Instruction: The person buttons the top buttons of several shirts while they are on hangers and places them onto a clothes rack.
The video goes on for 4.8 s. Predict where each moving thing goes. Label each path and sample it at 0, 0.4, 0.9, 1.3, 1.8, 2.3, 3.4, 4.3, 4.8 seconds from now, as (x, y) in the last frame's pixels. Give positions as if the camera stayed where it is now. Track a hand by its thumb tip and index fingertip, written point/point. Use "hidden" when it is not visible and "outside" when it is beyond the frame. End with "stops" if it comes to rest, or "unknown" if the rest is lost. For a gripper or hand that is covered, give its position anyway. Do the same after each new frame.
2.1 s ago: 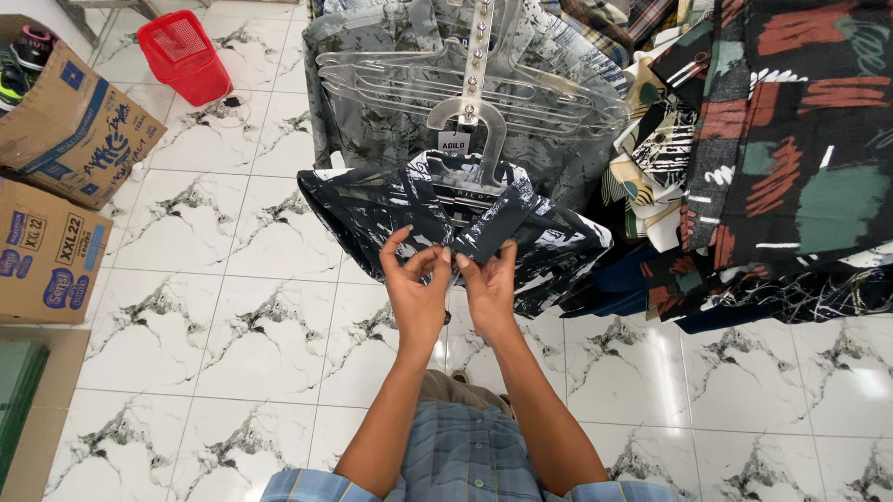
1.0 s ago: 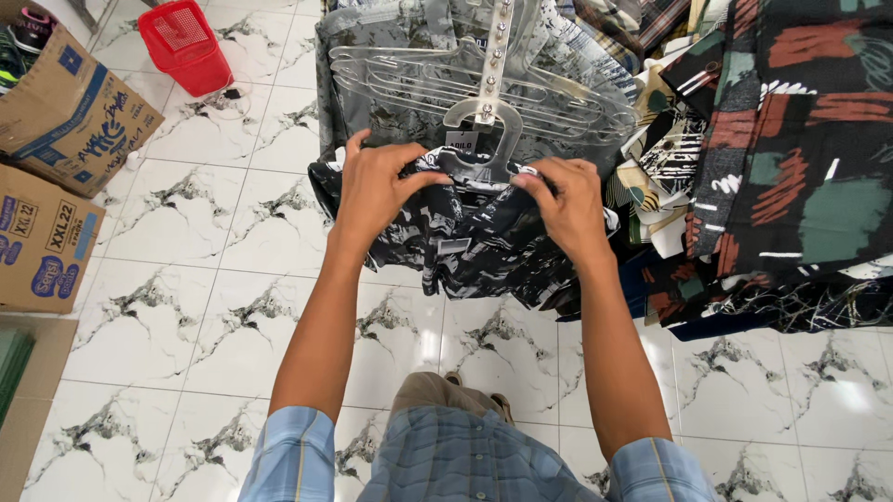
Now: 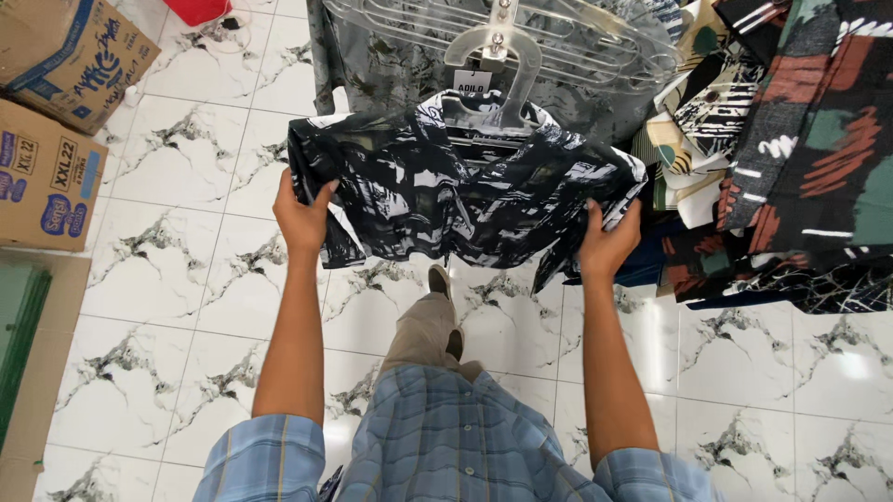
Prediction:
black and white patterned shirt: (463, 195) (460, 197) (457, 192) (459, 217) (454, 238) (448, 258) (434, 258) (446, 271) (436, 255)
left hand: (336, 181)/(311, 161) (385, 228)/(352, 217) (351, 206)/(336, 207) (343, 274)/(337, 277) (321, 336)/(319, 345) (294, 348)/(298, 349) (304, 356)/(326, 353) (402, 389)/(408, 382) (411, 402)/(405, 400)
right hand: (594, 199)/(619, 195) (519, 250)/(537, 239) (533, 240)/(543, 237) (525, 289)/(532, 294) (502, 352)/(506, 353) (511, 387)/(512, 397) (494, 383)/(484, 377) (482, 393)/(465, 393) (443, 390)/(459, 383)

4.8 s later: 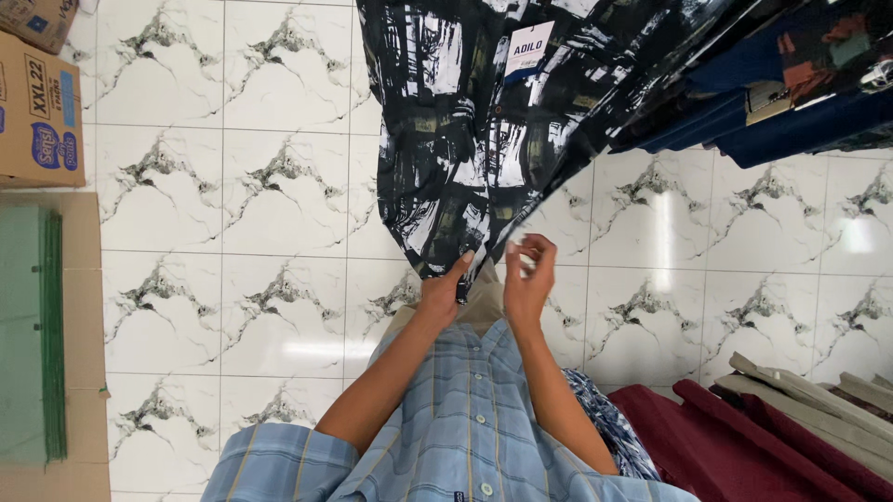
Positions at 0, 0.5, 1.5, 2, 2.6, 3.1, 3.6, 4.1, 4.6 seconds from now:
black and white patterned shirt: (481, 112) (472, 109) (477, 100) stops
left hand: (472, 270)/(461, 273) (459, 272)/(433, 287) (471, 247)/(464, 242) (439, 233)/(436, 228) (457, 261)/(461, 254) (453, 248)/(454, 243) (455, 240)/(460, 234) (455, 250)/(461, 236) (460, 246)/(458, 238)
right hand: (512, 244)/(527, 237) (476, 240)/(482, 240) (477, 245)/(497, 233) (492, 246)/(489, 238) (480, 252)/(475, 249) (466, 254)/(467, 243) (478, 248)/(475, 238) (460, 257)/(478, 232) (461, 256)/(474, 238)

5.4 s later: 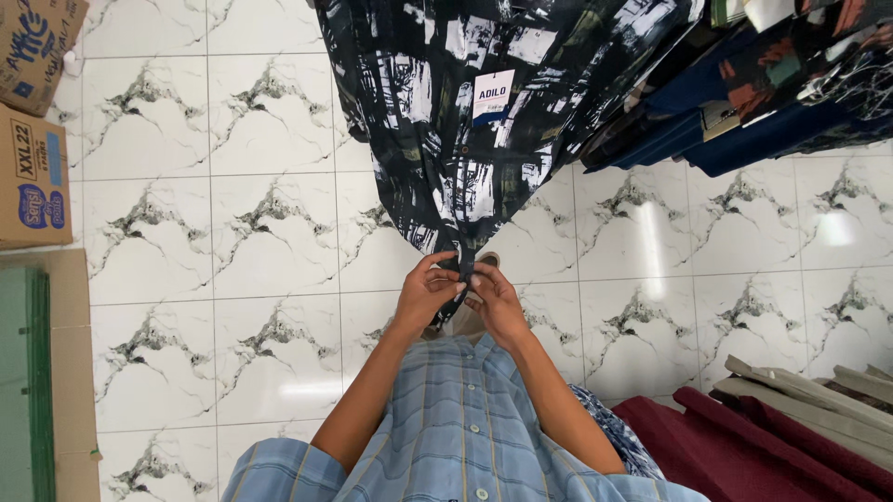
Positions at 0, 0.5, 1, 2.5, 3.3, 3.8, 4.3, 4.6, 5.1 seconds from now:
black and white patterned shirt: (463, 119) (482, 86) (498, 39) (467, 68) (257, 137) (264, 173) (261, 145) (220, 119) (329, 26)
clear plastic hanger: hidden outside outside (489, 34) (318, 178) (215, 94) (237, 78) (253, 72) outside
left hand: (463, 286)/(452, 253) (441, 244)/(430, 213) outside (349, 23)/(351, 34) (253, 244)/(250, 235) (121, 151)/(113, 129) (134, 110)/(134, 102) (183, 70)/(184, 59) outside
right hand: (472, 279)/(470, 265) (540, 212)/(533, 202) (647, 1)/outside (572, 51)/(557, 23) (389, 170)/(389, 172) (294, 69)/(277, 63) (335, 75)/(331, 57) (460, 14)/(459, 3) outside

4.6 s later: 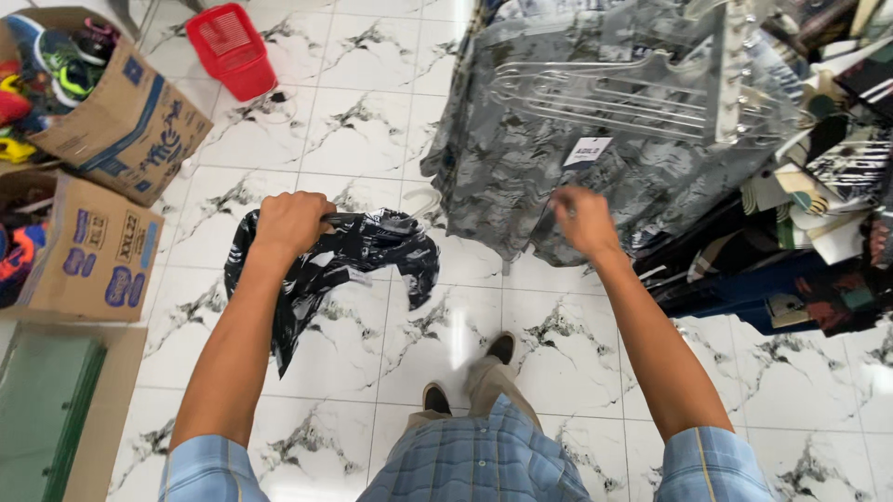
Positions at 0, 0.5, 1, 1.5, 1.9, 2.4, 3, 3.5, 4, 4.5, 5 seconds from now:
black and white patterned shirt: (335, 258) (432, 208) (486, 172) (545, 191) (560, 174) (580, 163) (572, 154) (573, 134) stops
clear plastic hanger: (370, 223) (471, 168) (543, 132) (624, 94) (679, 64) (679, 12) (669, 15) (654, 28) stops
clear plastic hanger: (635, 105) (635, 105) (635, 105) (635, 105) (635, 105) (635, 105) (635, 105) (635, 105) (606, 148) (592, 217) (599, 229)
left hand: (324, 226)/(325, 217) (402, 154)/(405, 151) (483, 121)/(478, 117) (568, 97)/(562, 91) (607, 61)/(614, 55) (590, 36)/(601, 8) (576, 44)/outside (568, 42)/outside (577, 88)/(623, 41) (548, 178)/(596, 146) (510, 200)/(531, 183)
right hand: (553, 205)/(552, 196) (704, 100)/(703, 111) (720, 85)/(713, 128) (703, 107)/(708, 96) (743, 63)/(732, 75) outside outside (731, 53)/(756, 61) (707, 116)/(731, 68) (687, 200)/(697, 175) (691, 237)/(721, 196)

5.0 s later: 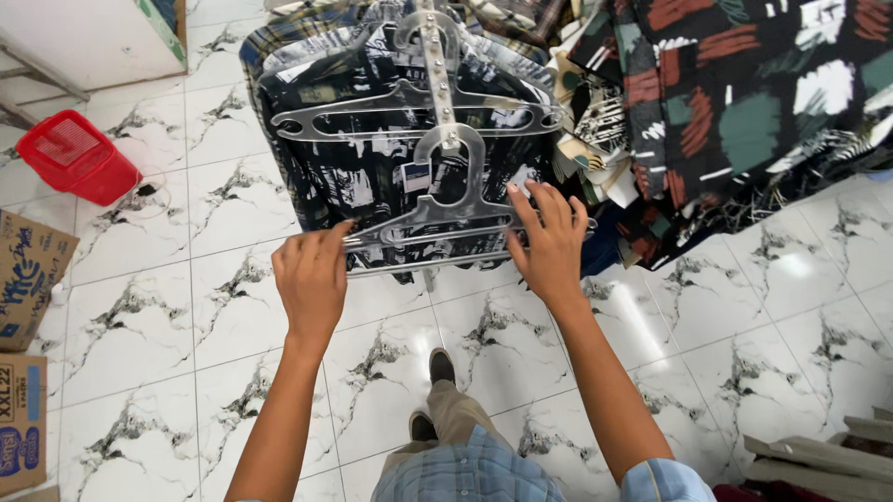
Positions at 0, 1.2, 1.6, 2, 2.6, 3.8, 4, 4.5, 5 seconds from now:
black, red and green patterned shirt: (739, 98) (739, 98) (739, 98) (689, 13) outside (637, 184) (595, 212) (454, 366) (422, 360)
left hand: (337, 244)/(348, 222) (692, 200)/(720, 184) outside outside outside (559, 332)/(539, 266) (505, 345)/(495, 297) (422, 362)/(431, 339) (345, 335)/(334, 328)
right hand: (509, 225)/(508, 187) (848, 188)/(851, 208) outside outside outside (574, 296)/(572, 295) (521, 348)/(525, 342) (490, 365)/(483, 348) (451, 311)/(439, 261)

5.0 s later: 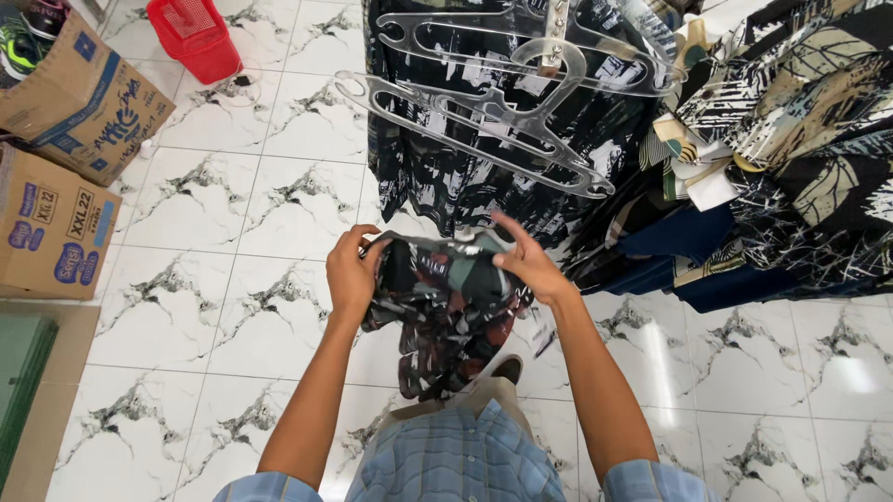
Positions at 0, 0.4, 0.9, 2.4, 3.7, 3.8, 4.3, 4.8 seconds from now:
black, red and green patterned shirt: (444, 300) (463, 250) (467, 233) (483, 204) (503, 206) (502, 202) (506, 193) (495, 193)
clear plastic hanger: (481, 128) (481, 128) (481, 128) (481, 128) (481, 128) (481, 128) (521, 132) (504, 148)
left hand: (384, 242)/(376, 232) (400, 223)/(400, 215) (408, 180)/(410, 165) (488, 154)/(468, 142) (470, 151)/(447, 138) (470, 151)/(448, 137) (409, 162)/(397, 152) (442, 247)/(419, 234)
right hand: (489, 255)/(494, 205) (559, 168)/(531, 164) (584, 171)/(556, 180) (498, 262)/(573, 205) (636, 182)/(638, 187) (582, 177)/(588, 187) (570, 218)/(592, 199) (480, 261)/(487, 247)

